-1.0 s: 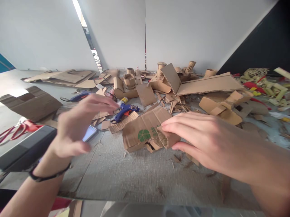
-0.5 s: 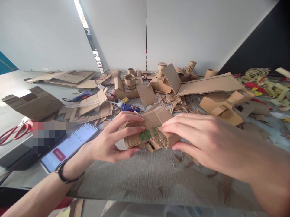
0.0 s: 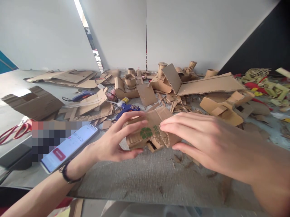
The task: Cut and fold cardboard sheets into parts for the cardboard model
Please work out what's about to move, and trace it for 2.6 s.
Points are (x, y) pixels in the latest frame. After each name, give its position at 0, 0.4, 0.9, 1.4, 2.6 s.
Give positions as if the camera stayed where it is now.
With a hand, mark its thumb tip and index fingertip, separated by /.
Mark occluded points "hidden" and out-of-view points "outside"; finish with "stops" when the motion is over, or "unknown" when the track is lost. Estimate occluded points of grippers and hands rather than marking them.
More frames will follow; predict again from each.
boxy cardboard model with green logo: (150, 130) (152, 131) (152, 129) (153, 129) (150, 122)
left hand: (142, 151)/(149, 122) (145, 149)/(144, 116) (145, 147)/(144, 115) (146, 147)/(144, 115) (145, 141)/(140, 113)
right hand: (179, 143)/(162, 134) (181, 147)/(167, 142) (180, 143)/(163, 137) (181, 141)/(164, 137) (174, 134)/(163, 131)

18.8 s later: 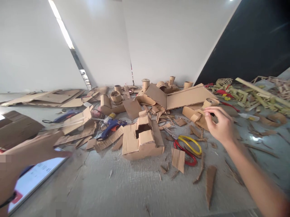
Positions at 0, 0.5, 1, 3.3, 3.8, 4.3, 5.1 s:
creased cardboard sheet with torn edge: (77, 121) (77, 121) (77, 121) (77, 121) (73, 103) (69, 84) (157, 73)
small square cardboard piece: (132, 108) (132, 108) (132, 108) (113, 108) stops
right hand: (207, 113)/(203, 114) (204, 115)/(200, 116) (201, 116)/(198, 117) (168, 119)/(167, 116) (188, 139)/(182, 129) (191, 137)/(185, 126) (176, 93)/(175, 84)

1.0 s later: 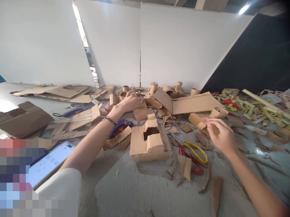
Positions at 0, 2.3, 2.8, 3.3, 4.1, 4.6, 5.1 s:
creased cardboard sheet with torn edge: (82, 118) (82, 118) (84, 96) (85, 82) (175, 80) (173, 100) (174, 101)
small square cardboard piece: (140, 110) (129, 110) stops
right hand: (209, 124)/(206, 125) (176, 124)/(173, 121) (199, 147)/(191, 136) (203, 146)/(193, 133) (192, 101)/(190, 92) (191, 109)/(184, 103) (195, 102)/(197, 97)

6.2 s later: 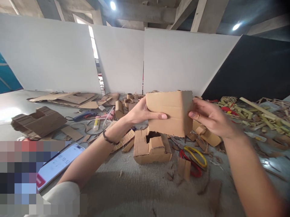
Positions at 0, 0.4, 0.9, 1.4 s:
creased cardboard sheet with torn edge: (169, 113) (169, 132) (157, 179) (164, 165)
left hand: (168, 117)/(165, 101) (167, 142)/(156, 116) (140, 178)/(139, 149) (135, 163)/(129, 138)
right hand: (187, 112)/(182, 104) (175, 144)/(179, 121) (169, 184)/(172, 159) (183, 179)/(191, 160)

